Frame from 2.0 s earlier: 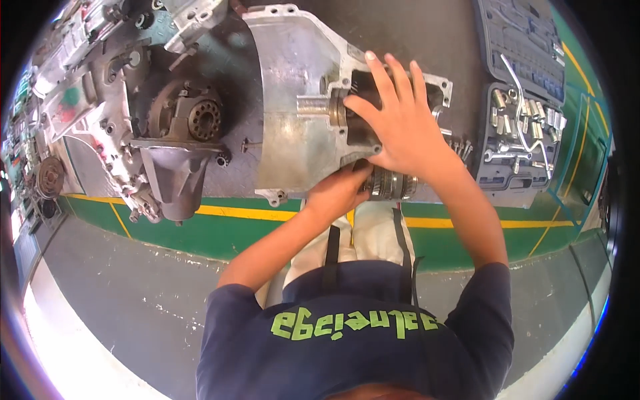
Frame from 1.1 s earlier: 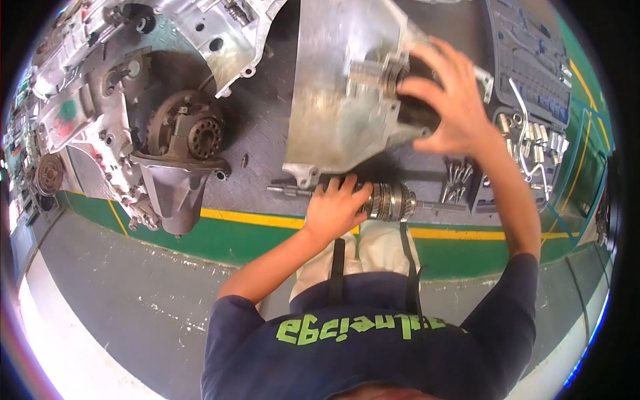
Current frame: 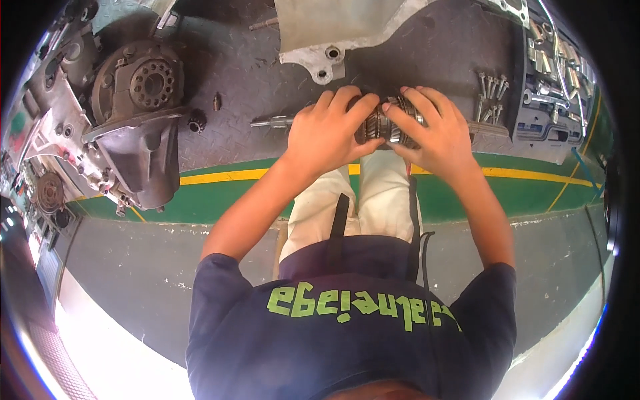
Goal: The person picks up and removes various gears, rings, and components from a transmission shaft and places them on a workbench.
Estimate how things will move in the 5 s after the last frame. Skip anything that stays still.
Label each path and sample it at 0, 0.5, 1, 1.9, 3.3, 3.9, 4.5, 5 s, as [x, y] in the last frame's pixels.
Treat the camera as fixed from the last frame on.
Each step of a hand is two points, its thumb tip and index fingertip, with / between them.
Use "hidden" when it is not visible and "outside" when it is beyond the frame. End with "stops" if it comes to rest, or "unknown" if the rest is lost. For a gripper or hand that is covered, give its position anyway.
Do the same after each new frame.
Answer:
short input shaft with gear head: [298, 122] [291, 125] [285, 130] [250, 166] [221, 170] [226, 179] [219, 182] [206, 175]
small steel gear: hidden hidden [352, 123] [294, 109] [329, 88] stops
synchronizer hub with brass ring: hidden hidden hidden hidden hidden [272, 116] [280, 114] [293, 105]
synchronizer sleeve ring: hidden hidden hidden hidden hidden hidden [268, 112] [249, 118]
left hand: [375, 141]/[373, 101] [370, 136]/[377, 102] [360, 135]/[358, 99] [296, 131]/[278, 93] [285, 140]/[257, 118] [290, 133]/[272, 106] [292, 133]/[281, 101] [264, 130]/[246, 96]
right hand: [402, 140]/[386, 107] [403, 139]/[390, 106] [402, 138]/[389, 105] [401, 131]/[396, 96] stops

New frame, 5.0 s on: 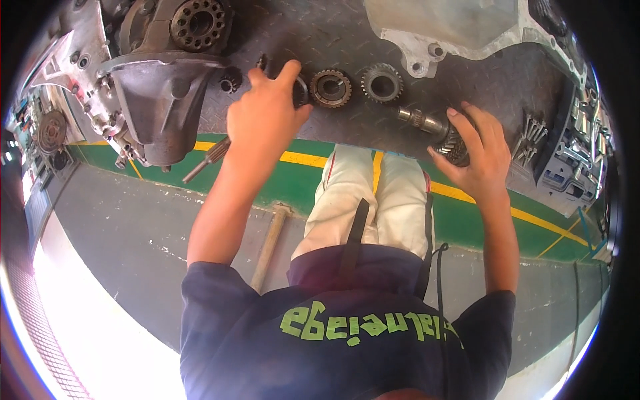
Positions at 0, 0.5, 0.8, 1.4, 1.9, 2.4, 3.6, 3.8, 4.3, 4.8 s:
long splined main shaft: [457, 140] [457, 141] [456, 142] [456, 143] [442, 146] [439, 237] outside outside outside hidden
short input shaft with gear head: [232, 140] [244, 141] [253, 151] [267, 148] [258, 104] [275, 90] [244, 112] stops
synchronizer sleeve ring: [293, 91] [304, 83] stops
left hand: [304, 108]/[293, 67] [299, 130]/[271, 88] [282, 147]/[272, 112] [280, 130]/[277, 106] [290, 100]/[258, 84] [296, 69]/[262, 49] [213, 272]/[196, 247] [238, 232]/[239, 211] [266, 227]/[270, 221] [310, 234]/[310, 227]
right hand: [442, 147]/[451, 111] [444, 145]/[453, 111] [443, 144]/[453, 110] [443, 144]/[453, 109] [443, 142]/[455, 106] [441, 133]/[461, 93] [200, 224]/[203, 203] [266, 178]/[277, 172] [477, 101]/[496, 97] [478, 46]/[503, 4]

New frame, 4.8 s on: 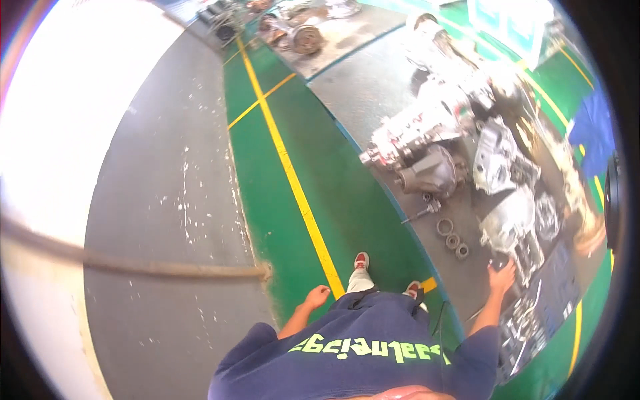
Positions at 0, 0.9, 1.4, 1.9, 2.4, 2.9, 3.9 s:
long splined main shaft: [501, 268] [501, 290] [494, 294] [489, 297] [495, 294] [485, 311] [450, 308]
left hand: [329, 288]/[328, 287] [343, 287]/[341, 286] [334, 298]/[335, 300] [328, 303]/[331, 306] [321, 304]/[323, 308] [336, 280]/[336, 280] [450, 258]/[449, 278]
right hand: [491, 268]/[512, 256] [487, 265]/[507, 252] [488, 265]/[508, 252] [489, 264]/[508, 251] [489, 264]/[508, 252] [481, 275]/[499, 264] [429, 308]/[456, 292]

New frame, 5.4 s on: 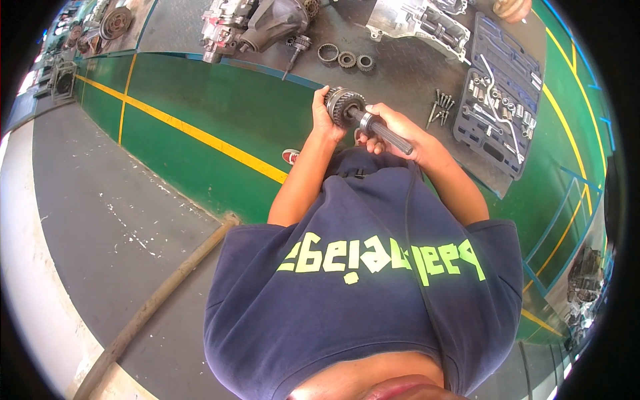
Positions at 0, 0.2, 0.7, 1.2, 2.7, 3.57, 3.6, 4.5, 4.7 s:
long splined main shaft: [358, 116] [355, 116] [339, 122] [327, 130] [337, 126] [331, 138] [331, 137] [341, 131] [346, 134]
small ball bearing: [367, 122] [367, 128] [393, 158] [426, 95] stops
large helical gear: [347, 109] [346, 109] [327, 115] [318, 122] [365, 134] [408, 99] stops
left hand: [326, 86]/[343, 88] [322, 88]/[340, 88] [302, 98]/[320, 95] [292, 112]/[310, 105] [306, 109]/[320, 109] [293, 120]/[309, 117] [294, 120]/[310, 117] [318, 109]/[331, 112] [325, 109]/[337, 114]
right hand: [370, 107]/[362, 126] [368, 113]/[361, 133] [395, 139]/[380, 148] [416, 97]/[432, 92] [361, 151]/[372, 120] [401, 109]/[409, 86] [401, 109]/[409, 86] [325, 145]/[338, 113] [332, 147]/[347, 118]

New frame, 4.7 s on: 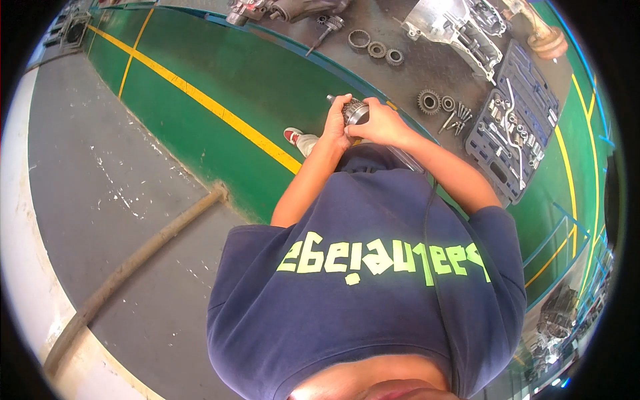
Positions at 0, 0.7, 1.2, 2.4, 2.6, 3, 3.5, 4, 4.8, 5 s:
long splined main shaft: [364, 122] [346, 122] [343, 129] [364, 115] [369, 115] [368, 113] [370, 123] [366, 131] [343, 110] [330, 105]
large toothed sleeve ring: [357, 114] [417, 148] [405, 92] [411, 89] stops
dark brown splined hub: hidden [334, 118] [342, 120] [354, 111] [359, 111] [356, 114] [360, 119] [370, 129] [397, 134] [440, 107]
left hand: [347, 93]/[358, 100] [316, 97]/[332, 102] [321, 99]/[340, 101] [334, 92]/[355, 96] [337, 92]/[360, 95] [335, 96]/[354, 98] [335, 98]/[354, 101] [339, 97]/[356, 104] [325, 86]/[344, 96] [313, 82]/[333, 90]
right hand: [349, 132]/[368, 106] [411, 159]/[402, 123] [398, 101]/[415, 79] [346, 125]/[353, 87] [346, 124]/[356, 85] [348, 129]/[351, 94] [357, 133]/[361, 100] [362, 139]/[369, 106] [380, 142]/[409, 107] [424, 107]/[444, 94]

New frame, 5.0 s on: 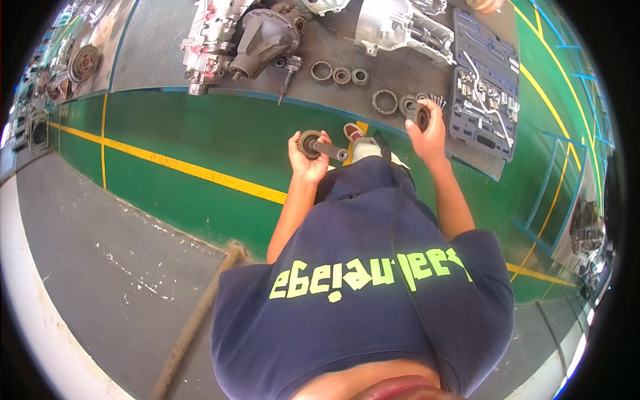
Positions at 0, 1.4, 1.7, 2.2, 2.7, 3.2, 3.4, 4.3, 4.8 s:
long splined main shaft: [320, 147] [333, 147] [336, 146] [333, 148] [334, 146] [336, 150] [337, 153] [350, 143] [367, 130]
small ball bearing: hidden [422, 100] [430, 85] [439, 75] stops
large helical gear: [409, 105] [409, 105] [409, 105] [409, 105] [409, 105] [413, 101] [426, 88] [431, 85] [431, 85]
large toothed sleeve ring: [385, 102] [385, 102] [385, 102] [385, 102] [385, 102] [385, 102] [385, 102] [409, 99] [415, 97]
dark brown splined hub: [420, 117] [393, 76] stops
left hand: [296, 132]/[317, 132] [306, 132]/[329, 129] [308, 129]/[330, 126] [305, 132]/[327, 129] [308, 130]/[329, 129] [308, 134]/[329, 133] [308, 138]/[330, 135] [314, 130]/[333, 129] [327, 122]/[345, 115]
right hand: [406, 122]/[419, 102] [423, 113]/[419, 92] [424, 92]/[429, 79] [422, 100]/[424, 90] [417, 114]/[415, 97] [406, 116]/[407, 91] [415, 101]/[421, 79] [405, 114]/[411, 106] [358, 145]/[342, 112]

